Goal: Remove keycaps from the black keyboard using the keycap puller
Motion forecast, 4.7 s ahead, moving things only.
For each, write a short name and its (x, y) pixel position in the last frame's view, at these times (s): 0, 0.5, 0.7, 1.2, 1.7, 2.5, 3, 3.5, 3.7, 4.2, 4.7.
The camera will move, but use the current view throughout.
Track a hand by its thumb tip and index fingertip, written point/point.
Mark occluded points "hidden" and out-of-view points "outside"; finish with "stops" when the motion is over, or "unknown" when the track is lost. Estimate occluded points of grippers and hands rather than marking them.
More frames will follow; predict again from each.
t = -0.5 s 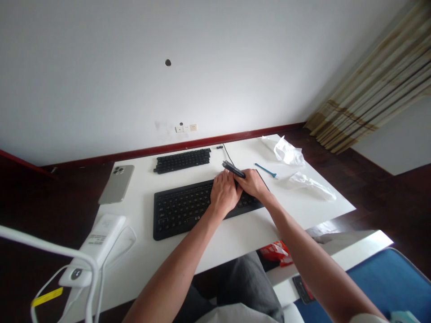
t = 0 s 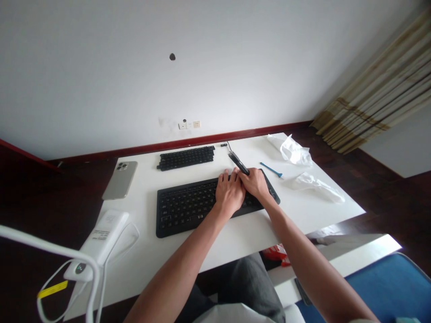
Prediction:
black keycap puller tool: (239, 164) (243, 170) (243, 172) (244, 172) (244, 169) (245, 169) (246, 168) (258, 165) (265, 164) (260, 160) (217, 152)
left hand: (242, 183)/(242, 173) (244, 183)/(241, 176) (244, 182)/(241, 177) (243, 183)/(241, 176) (244, 183)/(241, 177) (245, 181)/(243, 180) (245, 181)/(243, 179) (242, 183)/(243, 178) (243, 182)/(244, 167) (239, 176)/(241, 168) (211, 166)/(211, 171)
right hand: (238, 170)/(243, 181) (240, 175)/(248, 183) (242, 176)/(246, 183) (243, 175)/(247, 182) (242, 175)/(252, 183) (243, 174)/(253, 183) (243, 174)/(254, 182) (249, 168)/(257, 180) (252, 165)/(256, 178) (235, 164)/(227, 177) (236, 187)/(235, 181)

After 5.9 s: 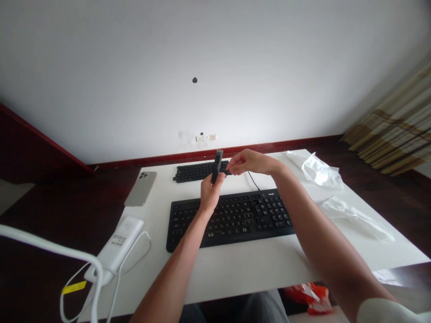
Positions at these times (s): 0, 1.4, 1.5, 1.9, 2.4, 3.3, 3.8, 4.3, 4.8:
black keycap puller tool: (217, 166) (215, 167) (215, 167) (215, 167) (214, 167) (215, 167) (216, 167) (218, 169) (249, 187)
small black keycap: (228, 172) (239, 164) (238, 166) (238, 166) (238, 163) stops
left hand: (223, 173)/(222, 182) (222, 173)/(223, 179) (222, 173)/(223, 178) (222, 173)/(223, 179) (222, 174)/(222, 180) (221, 174)/(222, 180) (222, 176)/(222, 180) (225, 176)/(223, 182) (243, 195)/(239, 198)
right hand: (230, 173)/(227, 172) (243, 166)/(238, 165) (242, 167)/(237, 166) (243, 165)/(238, 164) (243, 165)/(238, 164) (241, 149)/(239, 150) unknown

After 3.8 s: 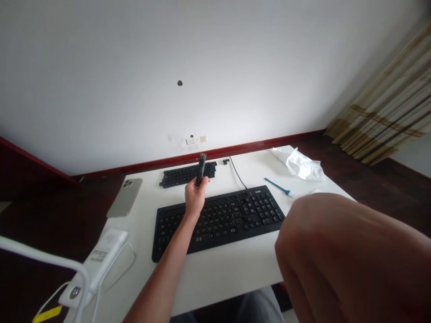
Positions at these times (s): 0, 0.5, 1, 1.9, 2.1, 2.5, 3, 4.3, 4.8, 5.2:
black keycap puller tool: (201, 170) (202, 171) (233, 187) (242, 190) (242, 189) (244, 188) (259, 175) (268, 177) (268, 178) (264, 177)
left hand: (207, 177)/(208, 181) (209, 178)/(209, 184) (229, 195)/(225, 199) (230, 201)/(231, 191) (237, 202)/(236, 191) (242, 204)/(237, 186) (231, 197)/(228, 180) (266, 231)/(251, 198) (265, 221)/(252, 198) (250, 201)/(249, 198)

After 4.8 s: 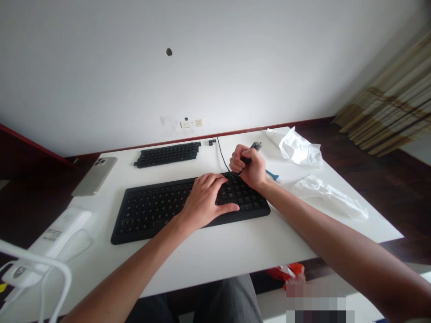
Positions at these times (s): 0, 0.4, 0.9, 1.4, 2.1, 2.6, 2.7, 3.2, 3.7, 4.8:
black keycap puller tool: (249, 157) (246, 157) (243, 160) (248, 157) (245, 156) (248, 159) (248, 158) (245, 158) (266, 185) (258, 189)
left hand: (241, 207)/(231, 182) (229, 184)/(228, 182) (227, 184)/(227, 182) (223, 182)/(227, 183) (220, 180)/(227, 183) (228, 185)/(226, 183) (228, 185)/(226, 183) (227, 184)/(227, 182) (227, 184)/(229, 182) (220, 178)/(227, 183)
right hand: (240, 153)/(242, 160) (240, 150)/(236, 163) (233, 150)/(235, 166) (240, 149)/(241, 163) (233, 158)/(234, 171) (230, 173)/(232, 181) (229, 174)/(232, 182) (225, 169)/(229, 176) (243, 174)/(238, 182) (238, 178)/(235, 190)

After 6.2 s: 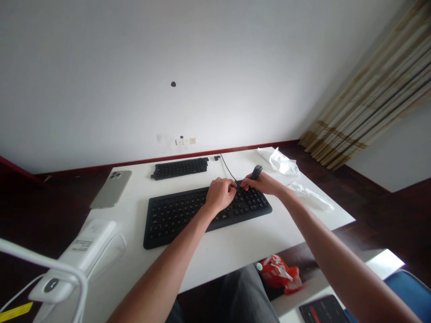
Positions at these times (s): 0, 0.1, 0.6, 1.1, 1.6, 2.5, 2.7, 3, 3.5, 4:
black keycap puller tool: (255, 174) (252, 178) (257, 175) (256, 175) (258, 174) (247, 174) (246, 171) (245, 168) (248, 169) (257, 174)
left hand: (232, 188)/(237, 188) (232, 188)/(237, 189) (232, 188)/(238, 186) (232, 188)/(238, 186) (232, 188)/(238, 186) (240, 192)/(238, 181) (241, 191)/(239, 185) (240, 191)/(239, 183) (241, 191)/(239, 183) (242, 187)/(239, 174)
right hand: (244, 181)/(243, 187) (243, 181)/(246, 189) (245, 176)/(245, 186) (243, 177)/(241, 187) (244, 177)/(242, 186) (236, 177)/(243, 187) (236, 177)/(242, 186) (236, 175)/(241, 183) (236, 173)/(244, 182) (240, 170)/(240, 174)

